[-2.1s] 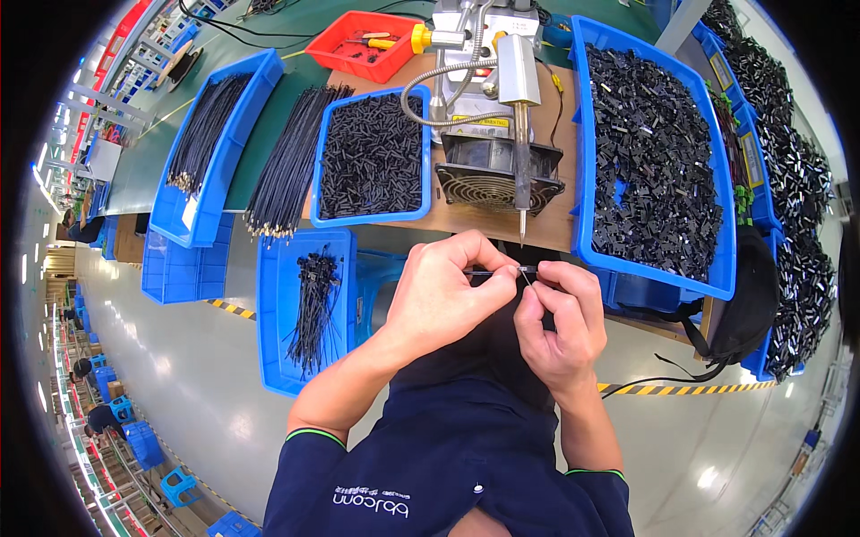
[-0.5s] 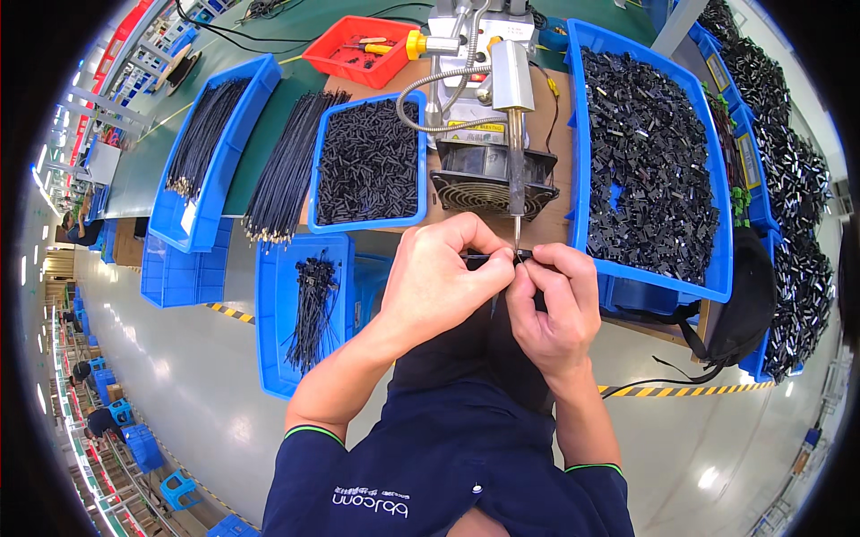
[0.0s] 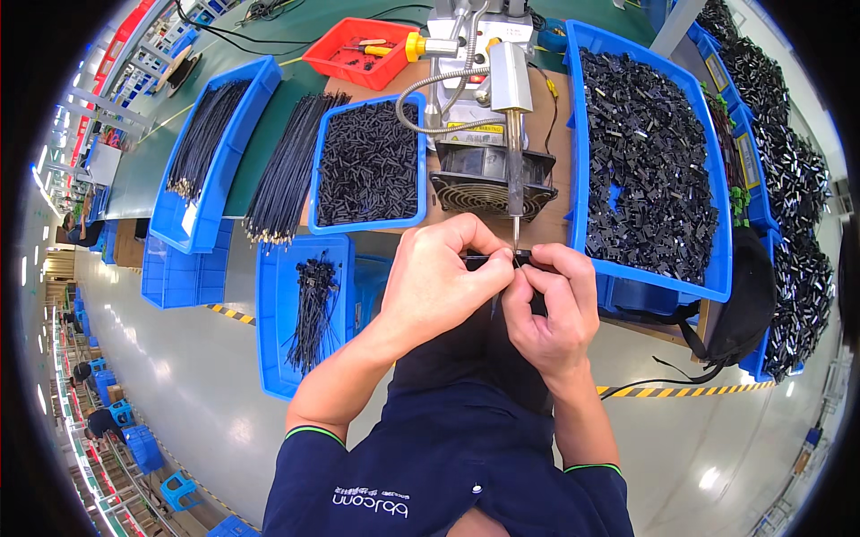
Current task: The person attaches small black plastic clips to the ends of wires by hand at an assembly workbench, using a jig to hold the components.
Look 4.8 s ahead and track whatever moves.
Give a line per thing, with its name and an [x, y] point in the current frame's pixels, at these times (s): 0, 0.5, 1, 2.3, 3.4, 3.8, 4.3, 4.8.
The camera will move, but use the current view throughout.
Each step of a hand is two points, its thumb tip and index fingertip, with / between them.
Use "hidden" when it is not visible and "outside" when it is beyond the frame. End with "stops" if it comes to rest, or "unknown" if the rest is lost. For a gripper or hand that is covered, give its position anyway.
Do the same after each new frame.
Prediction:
thin black wire: [477, 256] [475, 259] [464, 269] hidden hidden hidden hidden hidden
thin black wire: hidden hidden hidden hidden [287, 140] [369, 282] [499, 338] [507, 333]
silver solder wire: [519, 263] [516, 266] [521, 281] hidden hidden hidden hidden hidden
short black sleeve: hidden hidden hidden hidden hidden [413, 296] [537, 327] [547, 323]
left hand: [496, 257]/[488, 257] [496, 258]/[488, 258] [487, 270]/[485, 272] [253, 233]/[253, 234] [288, 112]/[290, 102] [361, 266]/[373, 264] [486, 347]/[480, 345] [493, 345]/[484, 342]
right hand: [516, 273]/[526, 272] [515, 276]/[525, 275] [521, 292]/[532, 289] [379, 174]/[385, 172] [350, 185]/[362, 187] [416, 309]/[411, 295] [545, 327]/[540, 306] [553, 326]/[547, 305]

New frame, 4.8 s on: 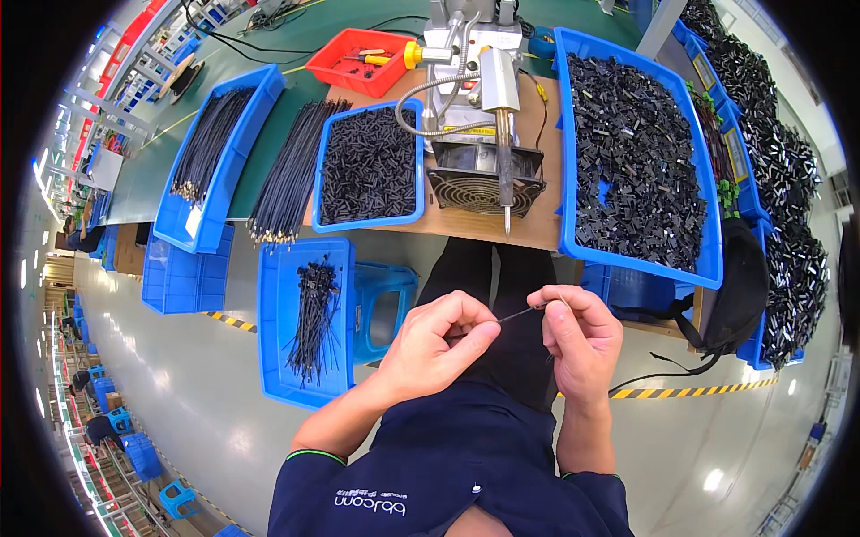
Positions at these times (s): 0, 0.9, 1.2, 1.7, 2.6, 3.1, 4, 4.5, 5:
thin black wire: [503, 320] [500, 315] [504, 314] [534, 309] [500, 298] [509, 309] [484, 312] [474, 303] [475, 303]
small black plastic clip: hidden hidden hidden hidden hidden [616, 255] [542, 303] [531, 299] [529, 299]
silver solder wire: hidden hidden hidden hidden hidden hidden [564, 301] [546, 304] [544, 303]
short black sleeve: [540, 307] [523, 313] [530, 305] [539, 309] hidden hidden hidden hidden hidden
left hand: [490, 332]/[481, 330] [487, 326]/[480, 322] [491, 325]/[486, 319] [522, 319]/[518, 314] [487, 305]/[491, 301] [490, 314]/[496, 312] [507, 318]/[510, 313] [503, 306]/[500, 307] [502, 306]/[496, 308]
right hand: [547, 311]/[540, 290] [531, 316]/[520, 300] [536, 310]/[534, 299] [543, 308]/[545, 308] [613, 190]/[621, 191] [624, 252]/[614, 252] [547, 313]/[549, 280] [526, 315]/[529, 293] [523, 309]/[526, 291]

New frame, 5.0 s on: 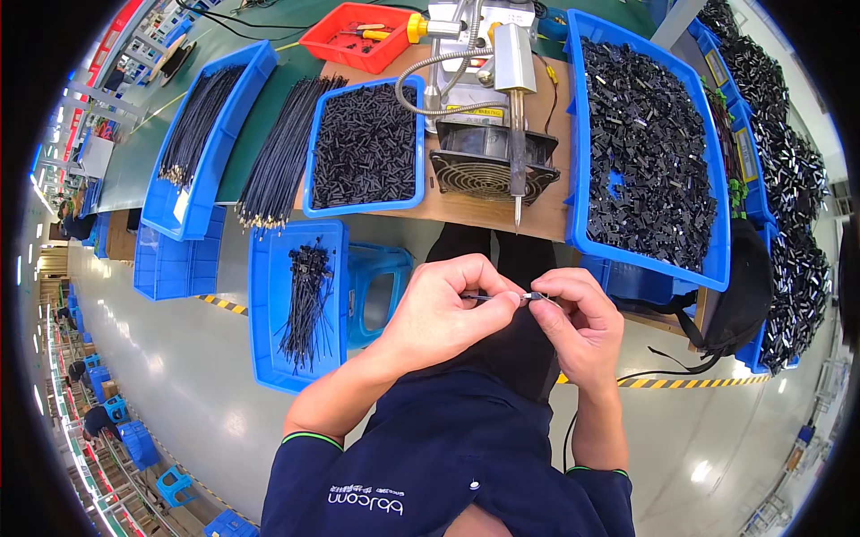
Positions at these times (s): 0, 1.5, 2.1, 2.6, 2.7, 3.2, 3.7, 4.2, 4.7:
thin black wire: [478, 298] [477, 264] [478, 245] [477, 236] [477, 236] [477, 236] [477, 235] [475, 240] [468, 251]
small black plastic clip: [536, 295] [527, 260] [525, 241] [524, 235] [524, 235] [524, 235] [523, 235] [523, 239] [524, 251]
silver solder wire: [551, 301] [524, 271] [523, 251] [523, 244] [523, 244] [521, 243] [519, 244] [518, 247] [520, 261]
left hand: [507, 302]/[501, 304] [495, 266]/[490, 268] [492, 248]/[485, 249] [491, 239]/[484, 238] [490, 238]/[482, 237] [491, 239]/[483, 237] [491, 238]/[483, 236] [489, 242]/[481, 240] [488, 254]/[481, 256]
right hand: [529, 305]/[533, 287] [526, 284]/[533, 280] [525, 263]/[531, 261] [521, 256]/[530, 253] [521, 256]/[530, 253] [520, 253]/[528, 249] [519, 255]/[528, 253] [518, 260]/[528, 259] [524, 268]/[532, 265]

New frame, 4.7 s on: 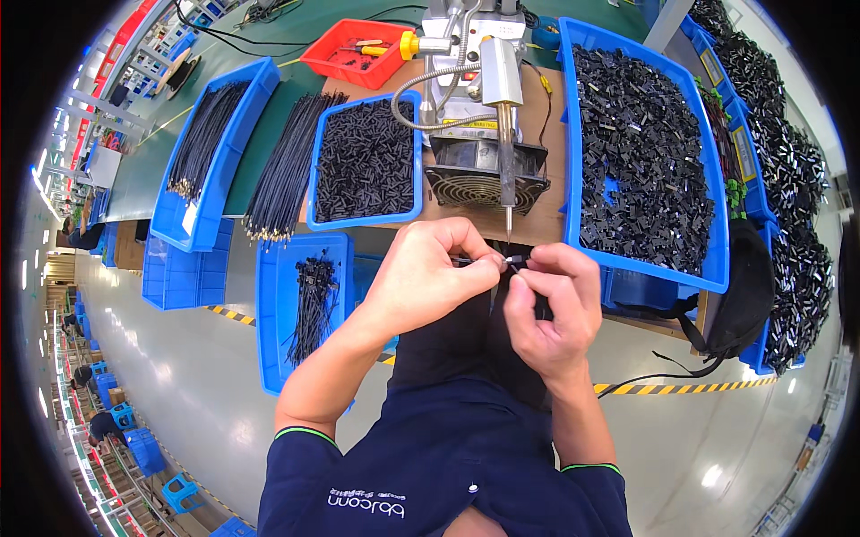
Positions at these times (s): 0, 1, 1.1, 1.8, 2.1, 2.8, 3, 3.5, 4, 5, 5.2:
thin black wire: [465, 262] [332, 304] [306, 316] hidden hidden hidden hidden hidden hidden hidden hidden
small black plastic clip: [519, 260] [359, 281] [326, 287] hidden hidden hidden hidden hidden hidden hidden hidden
thin black wire: hidden hidden hidden hidden hidden [307, 205] [392, 278] [494, 312] [517, 320] [529, 309] [518, 309]
silver solder wire: [515, 270] [403, 240] [379, 222] hidden hidden hidden hidden hidden hidden hidden hidden
short black sleeve: hidden hidden hidden hidden hidden hidden [402, 265] [501, 308] [530, 313] hidden hidden
left hand: [484, 264]/[478, 266] [350, 304]/[347, 307] [322, 300]/[319, 302] [275, 148]/[272, 145] [299, 124]/[295, 125] [296, 204]/[303, 187] [376, 291]/[380, 282] [481, 321]/[479, 321] [501, 332]/[495, 331] [514, 320]/[511, 313] [505, 319]/[503, 314]
right hand: [518, 277]/[526, 274] [401, 256]/[402, 242] [378, 231]/[381, 219] [364, 187]/[374, 189] [374, 195]/[370, 190] [365, 231]/[368, 222] [410, 275]/[407, 260] [509, 319]/[505, 306] [538, 315]/[533, 302] [558, 300]/[557, 299] [640, 238]/[634, 230]

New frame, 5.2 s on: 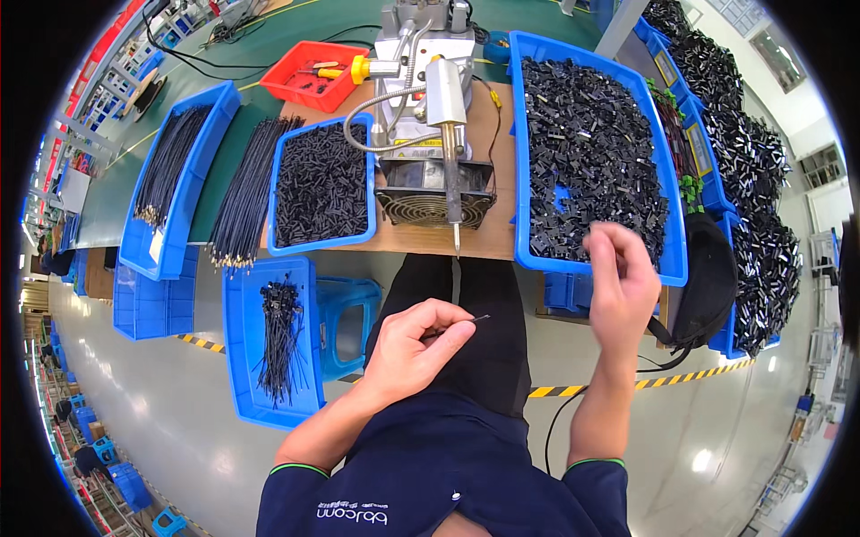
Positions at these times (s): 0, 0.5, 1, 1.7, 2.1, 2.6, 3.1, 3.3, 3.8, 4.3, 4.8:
thin black wire: [474, 320] [461, 325] [459, 319] [430, 330] [429, 330] [427, 328] [423, 311] [424, 306] [426, 295] [427, 274] [426, 266]
small black plastic clip: hidden hidden hidden [487, 323] [478, 325] [475, 322] [474, 302] [476, 297] [473, 286] [470, 268] [469, 259]
silver solder wire: hidden hidden hidden hidden hidden [483, 327] [490, 309] [474, 310] [469, 295] [469, 276] [468, 268]
left hand: [463, 330]/[460, 325] [449, 335]/[451, 324] [446, 330]/[447, 325] [454, 334]/[452, 332] [455, 329]/[451, 328] [449, 329]/[445, 330] [445, 312]/[439, 312] [444, 306]/[439, 307] [443, 296]/[437, 297] [441, 274]/[435, 275] [438, 267]/[432, 267]
right hand: [590, 241]/[584, 234] [554, 199]/[556, 188] [584, 224]/[579, 204] [486, 333]/[486, 312] [478, 335]/[477, 318] [477, 330]/[475, 309] [491, 325]/[498, 321] [477, 321]/[488, 317] [471, 305]/[478, 303] [471, 287]/[477, 286] [469, 278]/[477, 277]

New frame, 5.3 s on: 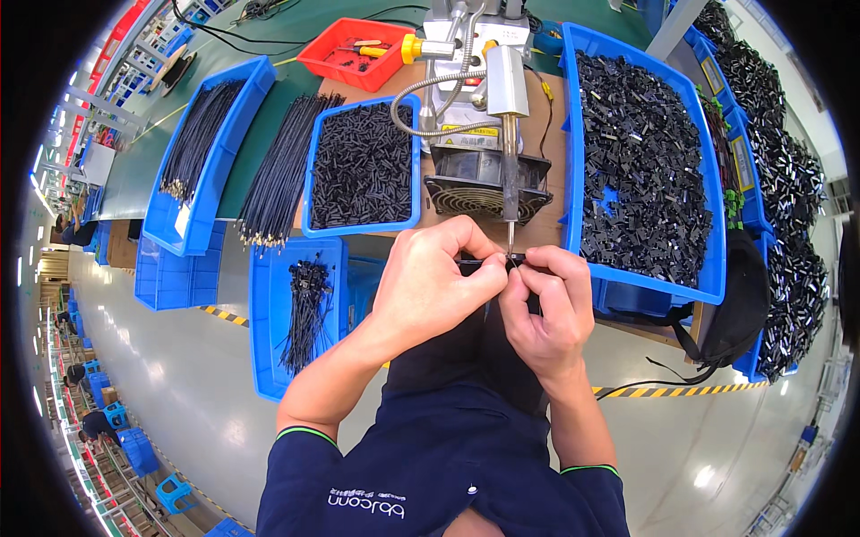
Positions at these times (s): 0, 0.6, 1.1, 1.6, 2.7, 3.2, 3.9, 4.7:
thin black wire: [470, 262] [471, 263] [467, 271] [395, 327] hidden hidden hidden hidden
small black plastic clip: [517, 258] [517, 258] [514, 267] [454, 273] hidden hidden hidden hidden
thin black wire: hidden hidden hidden hidden hidden hidden [279, 162] [466, 332]
silver solder wire: [515, 264] [513, 268] [510, 276] [485, 297] hidden hidden [354, 286] hidden
left hand: [487, 263]/[478, 261] [485, 263]/[480, 262] [482, 272]/[475, 271] [425, 276]/[424, 281] [284, 148]/[281, 146] [303, 130]/[295, 138] [285, 125]/[284, 124] [453, 343]/[445, 339]
right hand: [513, 274]/[522, 274] [511, 278]/[521, 277] [509, 286]/[519, 286] [478, 303]/[482, 290] [375, 194]/[376, 191] [348, 221]/[360, 222] [364, 292]/[361, 273] [491, 330]/[487, 313]

